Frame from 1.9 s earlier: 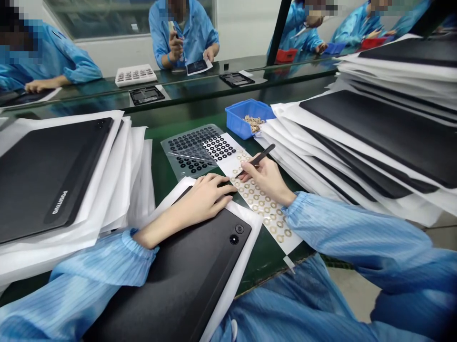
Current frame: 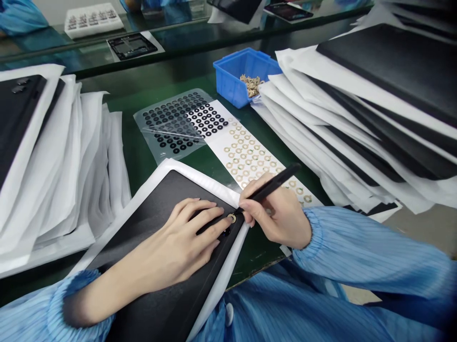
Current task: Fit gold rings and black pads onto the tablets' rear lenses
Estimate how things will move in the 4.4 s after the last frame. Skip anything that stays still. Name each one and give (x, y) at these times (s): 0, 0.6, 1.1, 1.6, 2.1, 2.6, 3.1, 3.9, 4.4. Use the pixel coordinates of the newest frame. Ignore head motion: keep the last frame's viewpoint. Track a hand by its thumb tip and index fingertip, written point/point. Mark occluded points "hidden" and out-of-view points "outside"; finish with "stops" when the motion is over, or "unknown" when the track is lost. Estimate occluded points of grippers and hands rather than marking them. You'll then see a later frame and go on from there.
black tweezers: (270, 188) (272, 190) (296, 128) (261, 5) (188, 148) (188, 145) (163, 125) (206, 146) (246, 193)
gold ring: (231, 219) (232, 218) (236, 177) hidden hidden hidden hidden hidden hidden
round black lens pad: hidden hidden hidden hidden hidden hidden hidden (198, 179) (231, 219)
left hand: (212, 239)/(231, 222) (212, 235)/(233, 219) (215, 230)/(222, 213) (166, 167)/(168, 160) (150, 156)/(147, 152) (155, 144)/(162, 154) (160, 144)/(167, 146) (160, 156)/(149, 149) (205, 217)/(210, 221)
right hand: (241, 200)/(245, 201) (244, 204)/(247, 204) (259, 140)/(262, 147) (251, 32)/(245, 27) (186, 154)/(186, 156) (191, 149)/(185, 150) (161, 137)/(165, 145) (201, 174)/(204, 179) (234, 216)/(235, 219)

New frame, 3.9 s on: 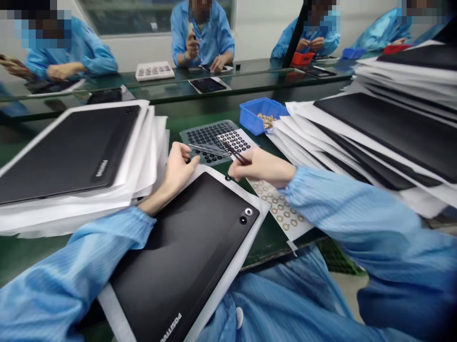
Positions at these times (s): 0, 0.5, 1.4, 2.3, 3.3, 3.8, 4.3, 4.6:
black tweezers: (237, 155) (261, 193) (286, 184) (287, 196) stops
round black lens pad: (228, 177) (248, 214) stops
left hand: (198, 161)/(191, 155) (229, 206)/(233, 210) (229, 217)/(253, 214) stops
right hand: (231, 174)/(232, 177) (252, 210)/(252, 212) (270, 178)/(263, 200) (257, 202)/(262, 204) stops

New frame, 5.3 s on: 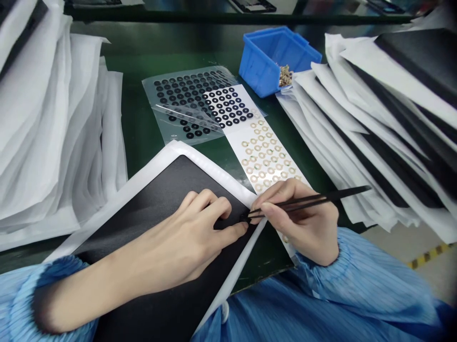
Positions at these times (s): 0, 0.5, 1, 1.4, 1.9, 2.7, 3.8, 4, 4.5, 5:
black tweezers: (308, 201) (309, 207) (331, 186) (186, 89) (220, 129) (257, 134) (295, 138) (289, 137) (296, 137) (279, 182)
black tablet: (157, 256) (157, 256) (157, 256) (157, 256) (157, 256) (195, 240) outside stops
white foam sheet: (238, 266) (238, 266) (238, 266) (238, 266) (238, 266) (160, 94) hidden hidden hidden hidden
gold ring: hidden hidden hidden hidden hidden hidden hidden hidden (252, 162) (250, 226)
left hand: (217, 231)/(249, 224) (218, 232)/(249, 226) (218, 220)/(223, 216) (220, 220)/(219, 215) (176, 166)/(166, 157) (147, 151)/(132, 172) unknown
right hand: (262, 209)/(271, 214) (258, 215)/(265, 214) (276, 192)/(279, 201) (162, 105)/(174, 112) (210, 141)/(221, 156) (223, 184)/(237, 159) (270, 127)/(269, 150) (261, 136)/(266, 143) (273, 138)/(274, 147) (260, 189)/(262, 192)

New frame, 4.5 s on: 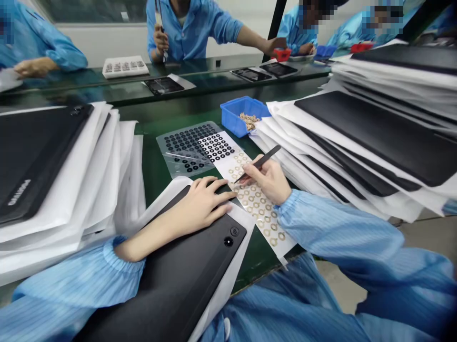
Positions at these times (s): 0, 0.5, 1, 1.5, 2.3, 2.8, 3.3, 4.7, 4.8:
black tweezers: (258, 163) (252, 194) (252, 193) (253, 193) (265, 199) (268, 198) (266, 72) (198, 171) (195, 160)
gold ring: (234, 183) (237, 229) (235, 227) (236, 227) (236, 229) (241, 233) hidden hidden hidden
left hand: (231, 206)/(238, 194) (214, 249)/(232, 239) (215, 252)/(234, 241) (215, 251)/(233, 241) (219, 246)/(237, 232) (221, 241)/(226, 229) (219, 239)/(221, 227) (182, 166)/(167, 156) (183, 169)/(170, 155)
right hand: (242, 166)/(248, 171) (238, 200)/(245, 204) (237, 200)/(245, 206) (236, 203)/(246, 207) (245, 211)/(248, 213) (248, 214)/(251, 218) (256, 81)/(256, 77) (195, 167)/(193, 170) (195, 163)/(192, 166)

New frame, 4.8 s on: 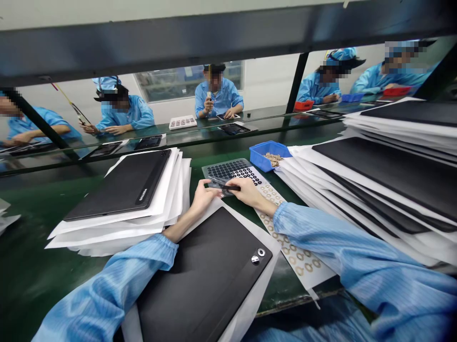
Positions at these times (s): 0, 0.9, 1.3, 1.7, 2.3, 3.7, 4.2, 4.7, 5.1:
black tweezers: (228, 187) (229, 184) (249, 203) (270, 233) (267, 241) (275, 253) (275, 253) (273, 238) (274, 230)
round black lens pad: hidden hidden (243, 219) (262, 252) (262, 252) hidden hidden hidden (262, 251)
left hand: (219, 193)/(211, 182) (220, 195)/(213, 186) (217, 200)/(210, 190) (232, 224)/(231, 220) stops
right hand: (229, 189)/(226, 191) (229, 190)/(231, 193) (245, 215)/(248, 221) (265, 247)/(267, 253) (265, 249)/(276, 252) (268, 254)/(261, 250) (272, 254)/(261, 249) (262, 244)/(263, 249) (263, 236)/(264, 243)

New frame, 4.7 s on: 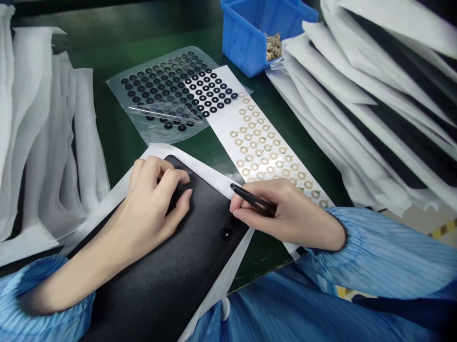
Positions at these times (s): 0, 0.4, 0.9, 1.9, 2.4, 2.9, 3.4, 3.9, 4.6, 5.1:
black tweezers: (253, 199) (257, 191) (318, 168) (316, 170) (319, 169) (319, 169) (283, 173) (248, 187) (263, 191) hidden
black tablet: (159, 263) (159, 263) (159, 263) (159, 263) (159, 263) (159, 263) (159, 263) (159, 263) (119, 248) outside
left hand: (183, 189)/(189, 182) (185, 189)/(188, 182) (203, 222)/(211, 219) (224, 254)/(217, 250) (224, 252)/(236, 224) (219, 246)/(223, 236) (219, 245)/(220, 236) (231, 269)/(210, 261) unknown
right hand: (236, 212)/(237, 218) (238, 204)/(239, 212) (282, 153)/(272, 201) (278, 166)/(296, 212) (280, 166)/(295, 212) (284, 164)/(288, 204) (263, 174)/(267, 193) (242, 195)/(265, 205) (247, 205)/(262, 205) unknown

